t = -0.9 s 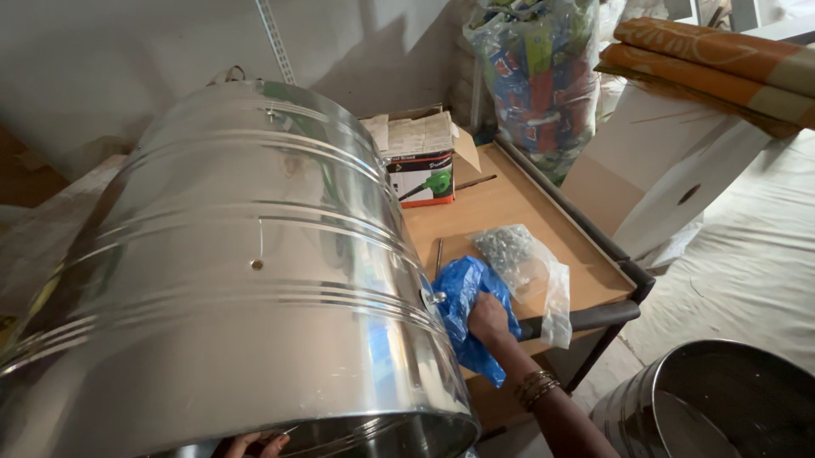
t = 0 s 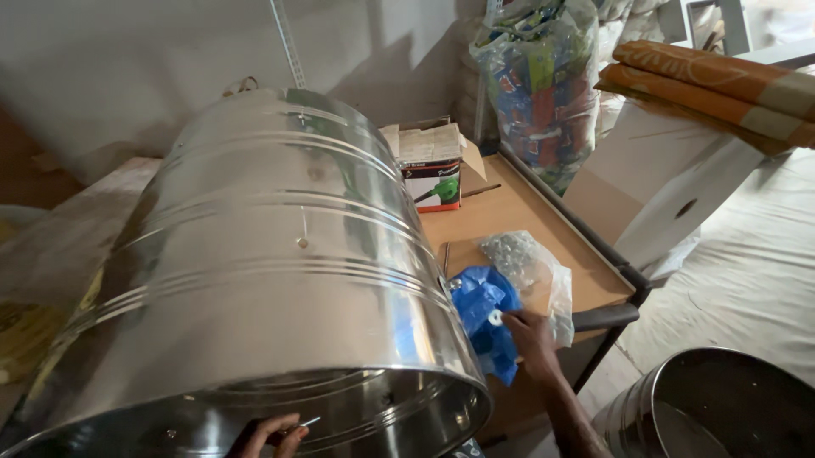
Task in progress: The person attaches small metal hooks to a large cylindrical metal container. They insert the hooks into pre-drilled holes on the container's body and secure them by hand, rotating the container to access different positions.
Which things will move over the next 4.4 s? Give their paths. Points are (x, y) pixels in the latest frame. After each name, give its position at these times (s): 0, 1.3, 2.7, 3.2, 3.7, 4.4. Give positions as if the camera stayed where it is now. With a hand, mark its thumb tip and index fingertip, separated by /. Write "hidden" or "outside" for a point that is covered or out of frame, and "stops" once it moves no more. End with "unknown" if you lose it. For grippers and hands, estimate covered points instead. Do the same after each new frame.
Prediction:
small metal bolt: (308, 422) (379, 448) (243, 253) hidden hidden hidden
round metal washer: (497, 318) (377, 457) (251, 261) hidden hidden hidden
left hand: (304, 430)/(294, 417) outside/(358, 445) (249, 270)/(252, 242) (287, 219)/(284, 217) (323, 230)/(321, 221) (314, 227)/(292, 224)
right hand: (506, 317)/(504, 319) outside (371, 445)/(366, 434) unknown

